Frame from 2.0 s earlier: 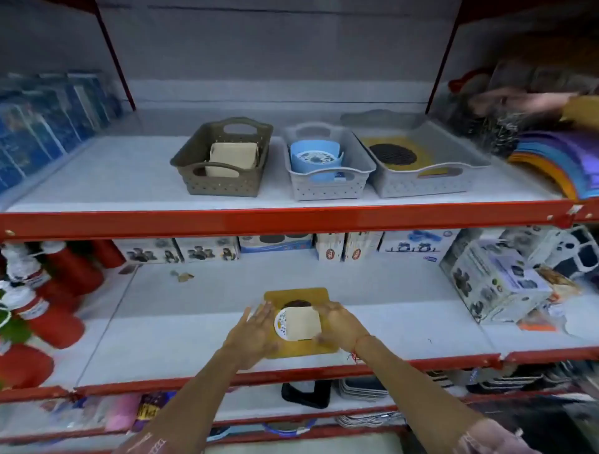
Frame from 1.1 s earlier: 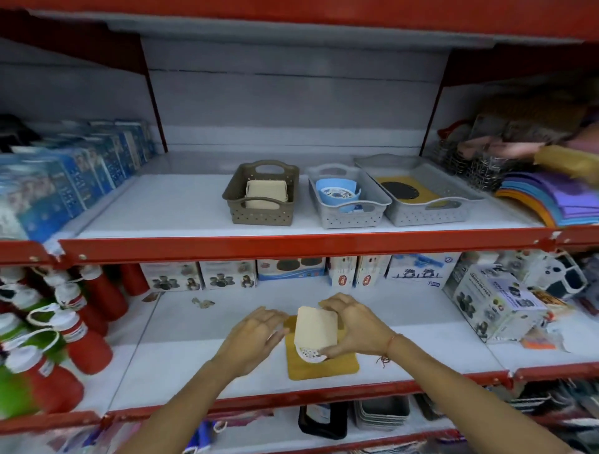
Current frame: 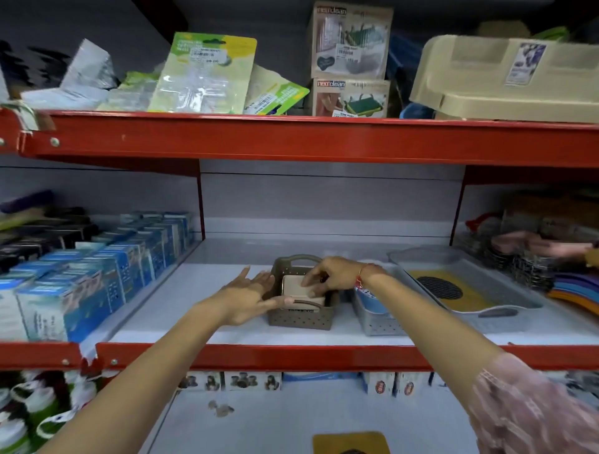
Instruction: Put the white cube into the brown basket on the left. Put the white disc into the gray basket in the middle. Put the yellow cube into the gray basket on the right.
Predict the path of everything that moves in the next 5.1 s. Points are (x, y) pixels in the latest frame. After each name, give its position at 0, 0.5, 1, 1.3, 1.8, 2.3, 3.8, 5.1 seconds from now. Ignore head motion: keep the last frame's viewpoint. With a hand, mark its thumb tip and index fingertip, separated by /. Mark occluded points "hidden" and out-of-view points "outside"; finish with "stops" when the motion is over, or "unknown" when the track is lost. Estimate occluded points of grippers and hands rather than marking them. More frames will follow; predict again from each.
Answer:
white perforated disc: outside outside outside outside outside outside (373, 291) (376, 290)
yellow square with black mesh center: (351, 446) (351, 446) (351, 446) (351, 446) (351, 446) (351, 446) (351, 446) outside
left hand: (292, 299)/(283, 272) (295, 298)/(289, 274) (335, 429)/(331, 407) outside/(329, 446) outside outside/(330, 440) (396, 309)/(376, 291) outside
right hand: (309, 294)/(304, 284) (315, 277)/(307, 270) (368, 421)/(363, 420) outside outside/(347, 444) outside/(367, 427) (378, 288)/(380, 296) outside

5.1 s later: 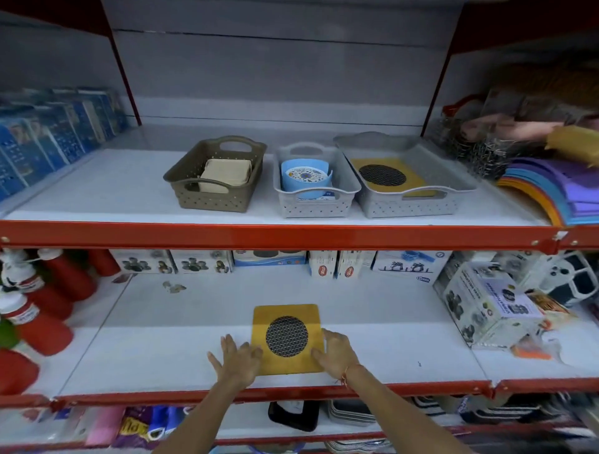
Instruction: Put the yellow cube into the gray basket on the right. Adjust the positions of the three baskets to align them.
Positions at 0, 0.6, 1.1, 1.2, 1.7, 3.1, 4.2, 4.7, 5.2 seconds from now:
yellow square with black mesh center: (287, 338) (296, 332) (331, 364) (355, 367) (465, 186) (397, 171) (391, 173) stops
left hand: (257, 344)/(248, 346) (271, 345)/(274, 342) (293, 371)/(278, 329) (312, 380)/(310, 340) (435, 194)/(417, 200) (377, 179)/(373, 172) (320, 94)/(297, 132) (264, 76)/(251, 110) (206, 99)/(205, 147)
right hand: (311, 350)/(320, 333) (311, 350)/(321, 337) (380, 400)/(372, 361) (416, 401)/(398, 356) (532, 208)/(508, 190) (426, 183)/(417, 178) (330, 144)/(339, 137) (280, 94)/(277, 102) (281, 132)/(284, 135)

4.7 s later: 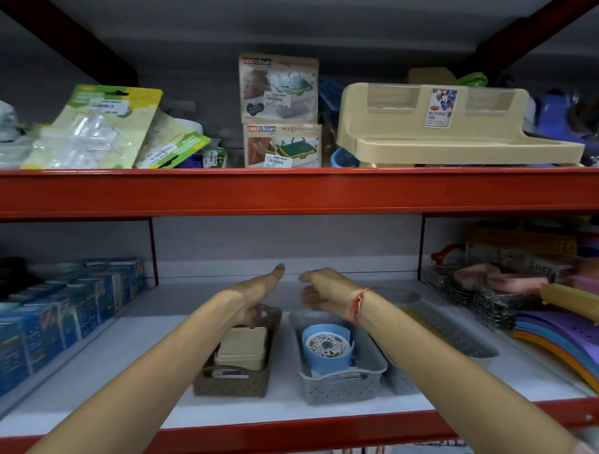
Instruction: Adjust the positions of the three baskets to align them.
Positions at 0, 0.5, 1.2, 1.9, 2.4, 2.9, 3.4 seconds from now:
brown basket: (239, 354) (235, 355) (228, 354) (240, 369) (241, 372) (241, 386) (243, 388)
small gray basket: (337, 360) (337, 360) (326, 360) (330, 363) (331, 376) (344, 382) (344, 381)
large gray basket: (435, 337) (435, 337) (435, 337) (435, 337) (435, 337) (422, 347) (435, 357)
left hand: (283, 264)/(268, 285) (230, 282)/(222, 319) (265, 353)/(245, 378) (284, 394)/(261, 412) (289, 396)/(287, 381) (324, 420)/(308, 374) (325, 424)/(303, 377)
right hand: (297, 277)/(293, 281) (299, 309)/(299, 307) (292, 342)/(286, 345) (299, 392)/(289, 372) (318, 363)/(311, 360) (410, 373)/(408, 374) (414, 394)/(413, 389)

